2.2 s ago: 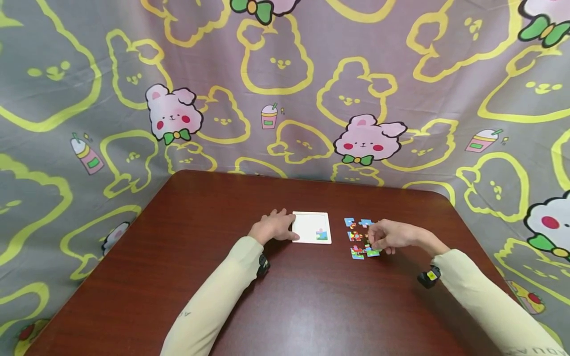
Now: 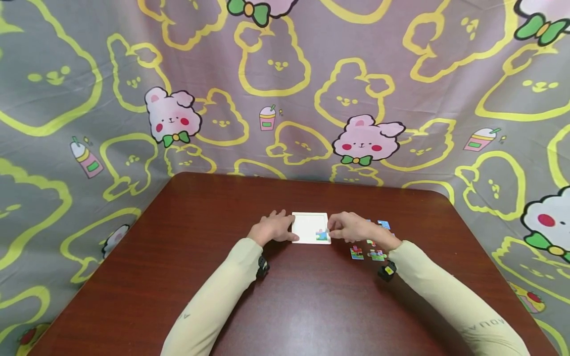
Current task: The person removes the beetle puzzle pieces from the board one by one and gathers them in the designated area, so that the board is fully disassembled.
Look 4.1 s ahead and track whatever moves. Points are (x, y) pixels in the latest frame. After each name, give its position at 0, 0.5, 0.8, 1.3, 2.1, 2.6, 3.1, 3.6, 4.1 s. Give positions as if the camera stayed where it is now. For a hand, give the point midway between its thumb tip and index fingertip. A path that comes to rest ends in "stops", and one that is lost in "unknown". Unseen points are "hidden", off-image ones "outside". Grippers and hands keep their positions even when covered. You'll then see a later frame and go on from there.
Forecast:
blue-green corner puzzle piece: (322, 235) (321, 235) (320, 236) (321, 236) (330, 236) (353, 235) (373, 240) (389, 249) (396, 255)
right hand: (329, 234) (324, 239) (323, 238) (324, 234) (334, 232) (357, 234) (376, 237) (388, 244) (393, 250)

